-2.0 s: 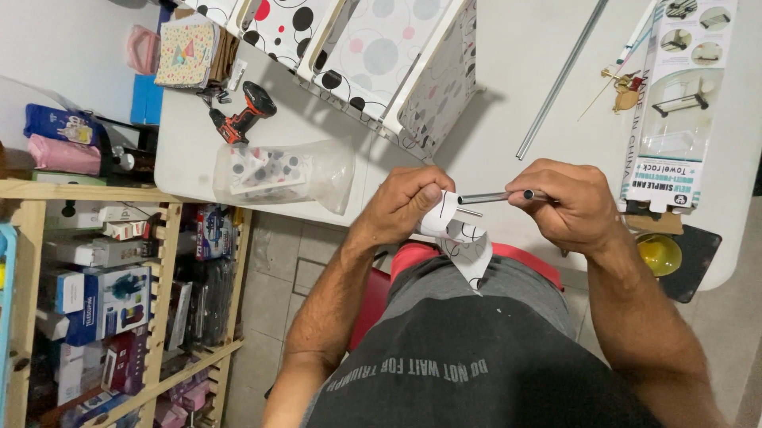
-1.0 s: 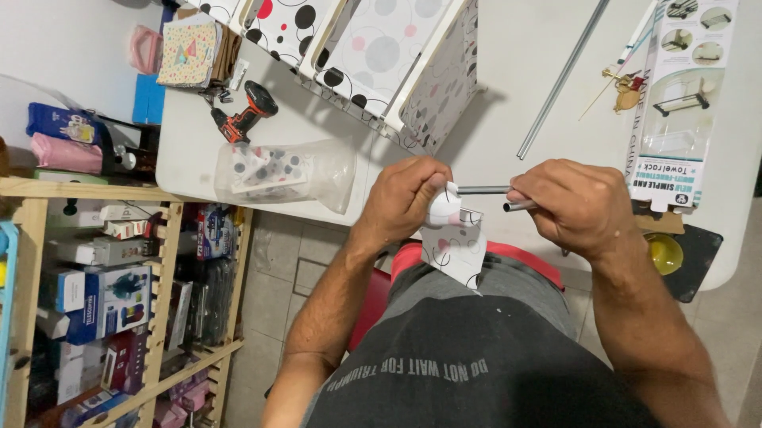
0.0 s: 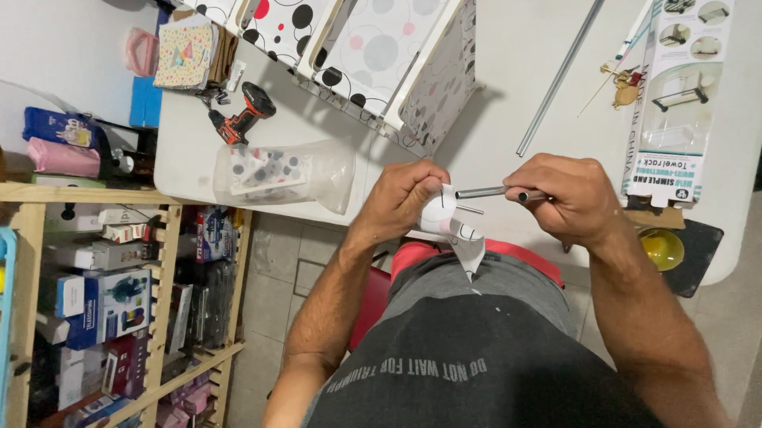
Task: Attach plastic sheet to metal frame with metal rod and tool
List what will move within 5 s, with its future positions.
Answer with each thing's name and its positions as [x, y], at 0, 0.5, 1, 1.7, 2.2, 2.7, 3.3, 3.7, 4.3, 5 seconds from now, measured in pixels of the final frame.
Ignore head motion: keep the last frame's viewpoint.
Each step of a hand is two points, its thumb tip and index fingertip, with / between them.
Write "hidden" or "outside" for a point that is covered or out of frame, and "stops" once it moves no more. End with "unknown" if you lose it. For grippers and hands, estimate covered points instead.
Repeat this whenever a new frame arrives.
white polka-dot plastic sheet: [454, 231] [452, 235] [448, 239] [445, 213] [436, 226] [451, 231] [408, 195] [368, 211] [373, 199] [365, 180]
short metal tube: [488, 191] [484, 195] [486, 185] [475, 180] [483, 164] [417, 185] [385, 174] [370, 172] hidden hidden
short metal tube: [535, 196] [533, 199] [520, 197] [482, 190] [534, 157] [475, 177] [465, 214] [452, 172] [437, 193] [420, 174]
left hand: [440, 179]/[450, 190] [440, 183]/[450, 196] [449, 189]/[449, 190] [453, 184]/[446, 183] [452, 179]/[453, 167] [468, 172]/[469, 160] [380, 158]/[381, 155] [356, 167]/[369, 163] [318, 152]/[337, 160] [360, 167]/[359, 157]
right hand: [506, 186]/[503, 189] [500, 187]/[498, 193] [506, 182]/[507, 183] [501, 176]/[496, 176] [520, 149]/[513, 150] [466, 186]/[465, 139] [459, 233]/[452, 206] [426, 196]/[437, 175] [408, 192]/[418, 190] [386, 187]/[391, 182]

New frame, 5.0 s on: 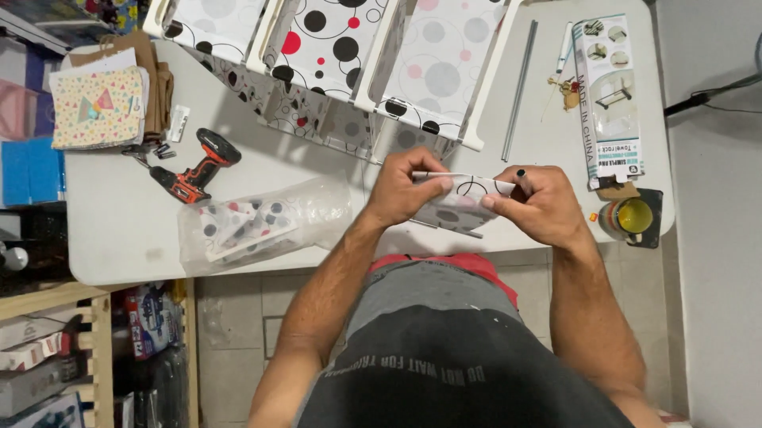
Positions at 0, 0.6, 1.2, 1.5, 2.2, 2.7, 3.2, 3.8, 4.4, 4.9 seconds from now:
white polka-dot plastic sheet: [458, 200] [458, 178] [449, 224] [440, 223] [463, 189] [462, 199] [441, 219] [467, 222] [477, 237] [488, 218]
short metal tube: hidden hidden [470, 278] [456, 251] [466, 205] [466, 210] [446, 236] [469, 231] [454, 224] [443, 219]
short metal tube: [524, 182] [502, 180] [492, 186] [492, 186] [552, 173] [538, 190] [504, 182] [445, 178] [490, 214] [530, 199]
left hand: [454, 187]/[450, 178] [456, 163]/[461, 165] [467, 158]/[465, 177] [469, 156]/[470, 175] [485, 156]/[486, 149] [482, 171]/[482, 165] [469, 175]/[472, 180] [507, 195]/[512, 186] [474, 212]/[473, 214] [438, 223]/[437, 173]
right hand: [483, 202]/[487, 196] [512, 180]/[494, 186] [497, 183]/[483, 181] [499, 181]/[485, 181] [501, 161]/[504, 158] [494, 179]/[498, 182] [516, 188]/[528, 176] [491, 203]/[504, 141] [495, 226]/[495, 210] [532, 216]/[525, 208]

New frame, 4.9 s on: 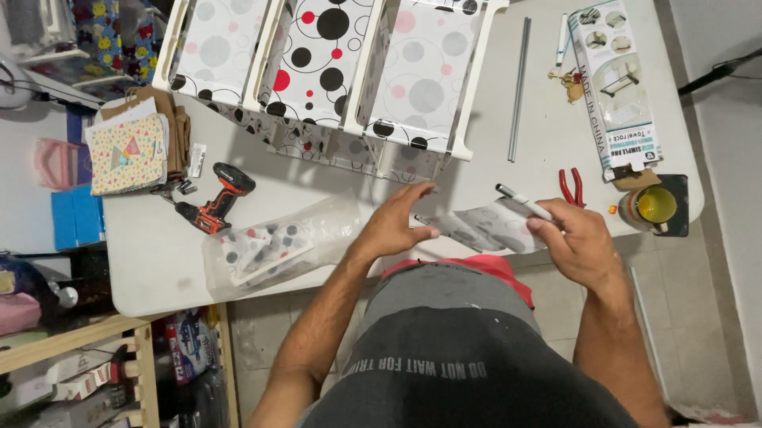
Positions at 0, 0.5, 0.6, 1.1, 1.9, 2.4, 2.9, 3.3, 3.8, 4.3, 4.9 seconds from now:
white polka-dot plastic sheet: [488, 226] [521, 221] [521, 216] [536, 210] [554, 230] [509, 170] [558, 174] [509, 198] [421, 231] [422, 237] [443, 222]
short metal tube: [443, 231] [476, 239] [464, 243] [466, 248] [458, 189] [529, 97] [553, 150] [517, 205] [414, 232] [419, 204] [453, 198]
short metal tube: [527, 203] [579, 178] [598, 174] [625, 153] [653, 300] [515, 251] [604, 185] [497, 229] [430, 256] [428, 256] [450, 243]
left hand: [438, 235]/[434, 186] [454, 225]/[459, 223] [447, 217]/[449, 218] [458, 236]/[460, 224] [458, 197]/[465, 203] [471, 127]/[486, 145] [529, 148]/[553, 151] [502, 184]/[507, 183] [409, 241]/[392, 239] [411, 222]/[395, 220] [436, 212]/[439, 195]
right hand: [532, 220]/[524, 212] [569, 200]/[570, 190] [583, 195]/[583, 195] [613, 180]/[617, 173] [612, 293]/[625, 264] [556, 228]/[543, 221] [558, 154]/[551, 149] [519, 178]/[514, 175] [496, 220]/[494, 221] [484, 246]/[485, 243] [482, 206]/[485, 196]

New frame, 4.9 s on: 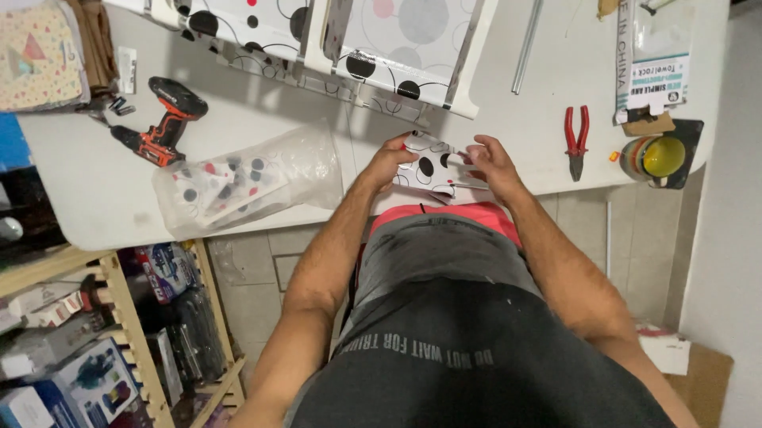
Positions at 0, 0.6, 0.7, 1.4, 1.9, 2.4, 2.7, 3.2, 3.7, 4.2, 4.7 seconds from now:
white polka-dot plastic sheet: [426, 169] [506, 164] [517, 157] [552, 151] [520, 114] [532, 103] [543, 100] [533, 91] [523, 82] [523, 75] [529, 101]
short metal tube: [441, 144] [544, 131] [565, 119] [591, 113] [583, 44] [591, 35] [606, 25] [594, 16] [610, 14] [610, 14] [601, 16]
short metal tube: [433, 195] [468, 186] [476, 184] [504, 130] [477, 146] [505, 128] [510, 145] [504, 142] [469, 126] [461, 139] [449, 186]
white rack with polka-dot shelves: [316, 36] [316, 36] [316, 36] outside outside outside outside outside outside outside [327, 16]
left hand: [419, 159]/[424, 137] [469, 139]/[457, 124] [471, 117]/[463, 109] [497, 62]/[489, 47] outside outside/[508, 0] outside/[506, 2] outside outside [378, 105]/[399, 99] [407, 170]/[393, 123]
right hand: [471, 154]/[476, 139] [534, 144]/[530, 141] [556, 134]/[551, 130] [582, 129]/[568, 124] [581, 77]/[567, 101] [587, 78]/[575, 91] [599, 58]/[596, 91] [588, 41]/[579, 73] [548, 139]/[554, 101] [475, 153]/[476, 164] [466, 188]/[469, 174]

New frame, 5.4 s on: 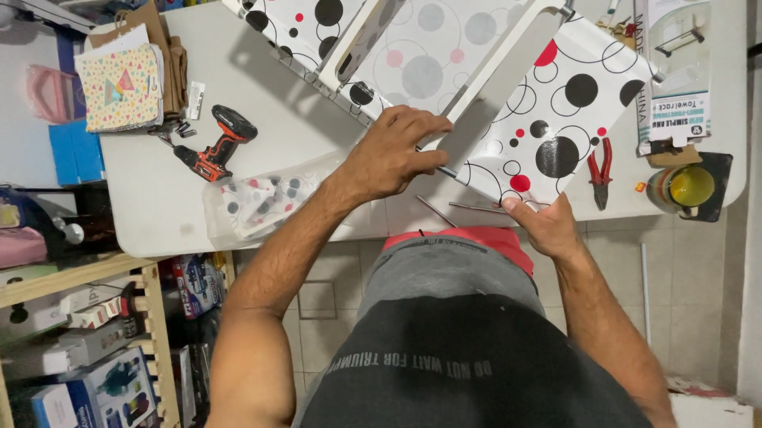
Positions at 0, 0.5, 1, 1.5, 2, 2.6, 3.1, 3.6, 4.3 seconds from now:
white polka-dot plastic sheet: [554, 119] [551, 132] [550, 160] [554, 153] [553, 159] [541, 152] [495, 156] [504, 151] [512, 154]
short metal tube: [616, 44] [628, 78] [636, 126] [644, 109] [643, 115] [629, 105] [586, 126] [558, 122] [559, 126]
short metal tube: [479, 190] [467, 184] [457, 198] [468, 200] [467, 210] [456, 201] [418, 197] [432, 213] [449, 184]
white rack with polka-dot shelves: [381, 42] [426, 36] [465, 43] [462, 38] [462, 38] [449, 32] [441, 31] [433, 21] [436, 28]
left hand: [441, 170]/[449, 156] [437, 162]/[423, 131] [443, 164]/[424, 141] [447, 161]/[432, 132] [444, 167]/[431, 137] [433, 164]/[421, 134] [424, 120]/[411, 99] [559, 29]/[528, 42] [551, 31]/[528, 43]
right hand: [500, 193]/[505, 173] [485, 202]/[488, 219] [471, 214]/[477, 244] [489, 239]/[477, 260] [484, 270]/[487, 249] [469, 262]/[469, 233] [579, 198]/[592, 164] [580, 188]/[582, 137] [577, 180]/[586, 136]

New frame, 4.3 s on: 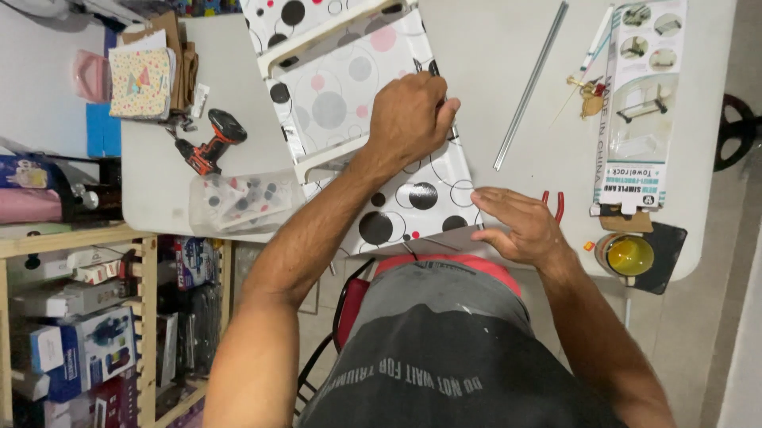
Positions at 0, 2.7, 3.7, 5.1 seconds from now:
white polka-dot plastic sheet: [413, 199] [375, 198] [388, 206] [346, 160]
short metal tube: [466, 178] [463, 204] [456, 183] [417, 135]
short metal tube: [319, 222] [302, 209] [308, 237] [278, 198]
white rack with polka-dot shelves: [339, 83] [346, 69] [334, 88] [308, 75]
left hand: [451, 95]/[432, 103] outside [425, 111]/[427, 116] [261, 102]/[242, 69]
right hand: [467, 232]/[474, 193] [453, 236]/[470, 192] [455, 188]/[478, 210] [413, 147]/[409, 108]

